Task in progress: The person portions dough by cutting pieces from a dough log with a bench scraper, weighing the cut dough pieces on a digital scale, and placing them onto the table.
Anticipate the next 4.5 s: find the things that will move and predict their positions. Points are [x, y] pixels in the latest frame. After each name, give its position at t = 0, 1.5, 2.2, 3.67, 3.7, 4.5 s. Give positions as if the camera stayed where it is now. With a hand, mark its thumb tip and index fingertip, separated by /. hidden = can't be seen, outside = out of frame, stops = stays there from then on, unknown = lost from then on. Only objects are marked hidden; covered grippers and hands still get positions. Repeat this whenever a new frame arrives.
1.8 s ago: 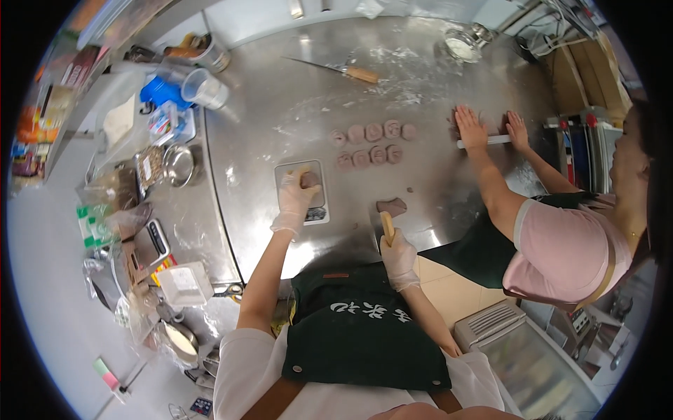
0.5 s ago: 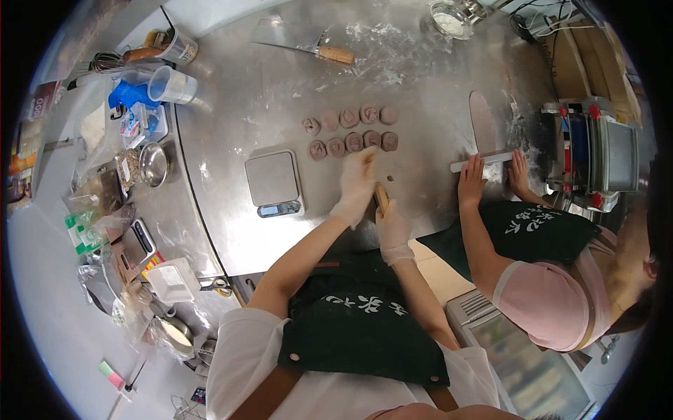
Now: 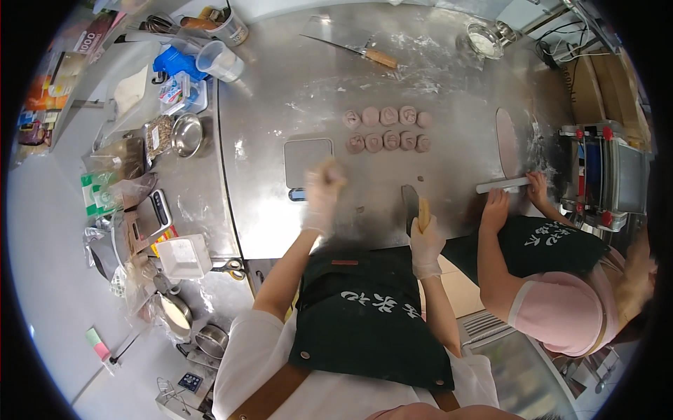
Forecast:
bench scraper with wooden handle: [415, 211] [411, 229] [439, 243] [414, 221] [410, 221] [401, 222]
purple dough ball: [331, 173] [304, 164] stops
purple dough log: [404, 194] [404, 194] [410, 194] [372, 198] [372, 198] [367, 202]
left hand: [344, 184]/[335, 166] [302, 163]/[301, 156] [414, 182]/[417, 174] [375, 210]/[376, 197] [373, 210]/[375, 197] [309, 171]/[302, 143]
right hand: [415, 218]/[421, 221] [410, 235]/[418, 234] [435, 248]/[442, 249] [414, 231]/[423, 231] [410, 229]/[419, 228] [402, 229]/[409, 230]

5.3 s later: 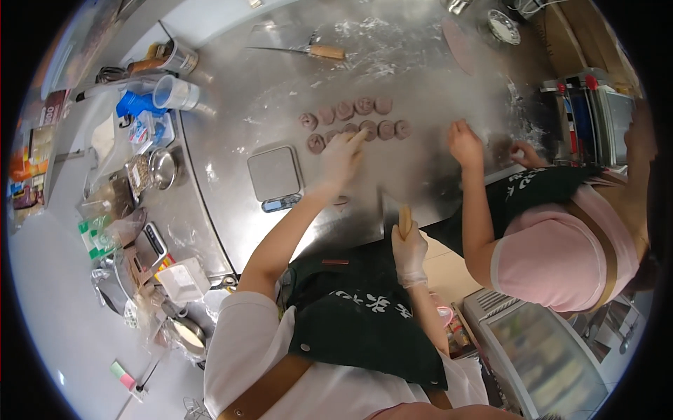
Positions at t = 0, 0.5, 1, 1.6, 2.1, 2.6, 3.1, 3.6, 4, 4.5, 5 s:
bench scraper with wooden handle: [395, 215] [357, 211] [347, 205] [358, 209] [348, 207] [350, 206] [345, 208] [346, 207] [341, 210] [346, 213] [337, 216]
digital scale: [277, 177] [277, 177] [277, 177] [277, 177] [277, 177] [277, 180] [250, 184] stops
purple dough log: [341, 199] [341, 201] [340, 201] [338, 200] [335, 200] [334, 202] [333, 200] [331, 202] [330, 202] [325, 209] [323, 207]
left hand: [363, 156]/[363, 131] [346, 210]/[340, 198] [347, 205]/[341, 197] [343, 206]/[341, 187] [340, 207]/[335, 188] [312, 184]/[315, 172] [339, 209]/[329, 189] [335, 207]/[325, 189] [332, 209]/[324, 188] [329, 214]/[323, 193] [329, 212]/[318, 195]
right hand: [395, 225]/[404, 226] [360, 221]/[367, 219] [351, 213]/[356, 215] [361, 218]/[368, 214] [353, 219]/[359, 215] [354, 217]/[361, 214] [349, 220]/[356, 218] [350, 217]/[357, 217] [344, 222]/[352, 223] [349, 224]/[356, 221] [340, 228]/[348, 228]

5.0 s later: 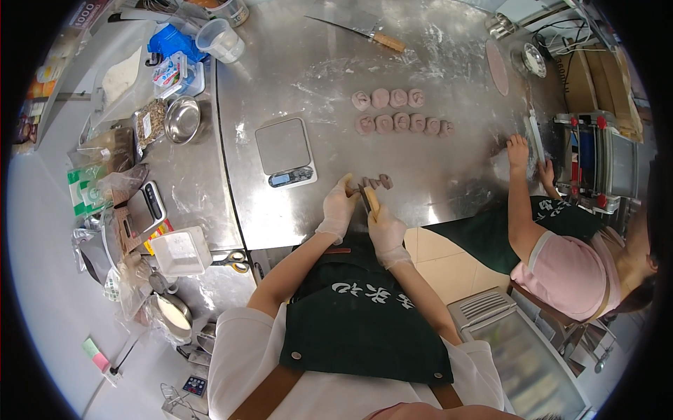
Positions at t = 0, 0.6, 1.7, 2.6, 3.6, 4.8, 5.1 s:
bench scraper with wooden handle: [369, 201] [364, 202] [398, 200] [370, 184] [413, 194] [392, 197] [385, 202]
purple dough log: [352, 190] [351, 191] [373, 183] [357, 174] [366, 173] [367, 187] [366, 187]
left hand: [357, 196]/[349, 177] [352, 196]/[348, 174] [365, 190]/[376, 175] [356, 184]/[352, 162] [362, 178]/[367, 160] [364, 195]/[367, 177] [365, 192]/[366, 171]
right hand: [370, 212]/[378, 213] [366, 213]/[375, 216] [398, 207]/[405, 208] [372, 195]/[379, 195] [411, 200]/[420, 202] [393, 208]/[401, 209] [385, 213]/[393, 215]

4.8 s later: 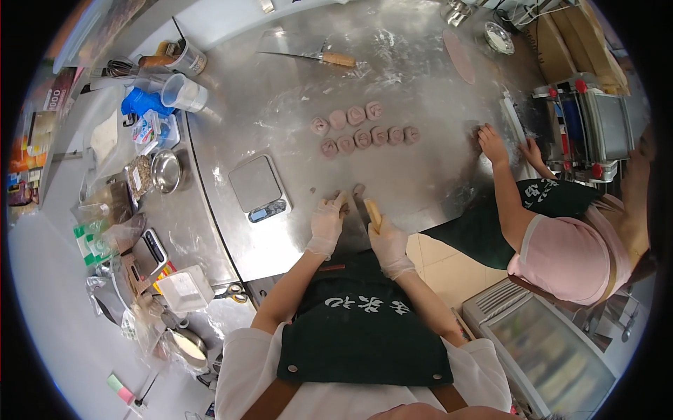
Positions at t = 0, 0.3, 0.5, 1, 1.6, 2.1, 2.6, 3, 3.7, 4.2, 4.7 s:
bench scraper with wooden handle: [369, 213] [364, 219] [367, 214] [360, 212] [382, 217] [385, 205] [370, 200] [367, 195] [379, 209] [367, 206] [365, 208]
purple dough log: [345, 207] [344, 207] [348, 203] [349, 203] [355, 198] [359, 191] [355, 189] [355, 189] [359, 197] [356, 197] [354, 200]
left hand: [343, 215]/[343, 197] [344, 212]/[341, 191] [350, 207]/[345, 187] [347, 205]/[347, 185] [352, 205]/[353, 191] [362, 197]/[358, 184] [358, 195]/[350, 181] [359, 196]/[352, 181] [358, 205]/[357, 182] stops
right hand: [372, 224]/[380, 223] [365, 230]/[374, 230] [369, 226]/[376, 224] [365, 222]/[371, 223] [381, 225]/[390, 223] [385, 214]/[394, 214] [373, 211]/[379, 209] [369, 208]/[378, 208] [382, 218]/[390, 220] [372, 216]/[378, 218] [368, 218]/[375, 220]

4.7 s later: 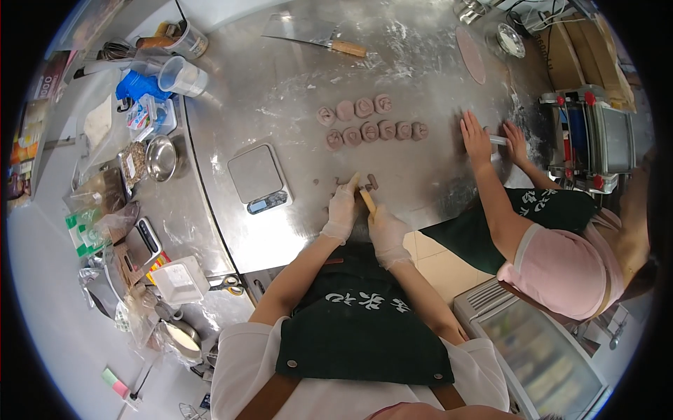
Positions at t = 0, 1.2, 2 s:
bench scraper with wooden handle: [367, 203] [384, 177] [397, 191]
purple dough log: [356, 193] [371, 175] [351, 175]
left hand: [360, 196]/[358, 176] [370, 180]/[370, 160] [354, 180]/[350, 161]
right hand: [370, 213]/[377, 215] [384, 189]/[390, 188] [397, 199]/[405, 196]

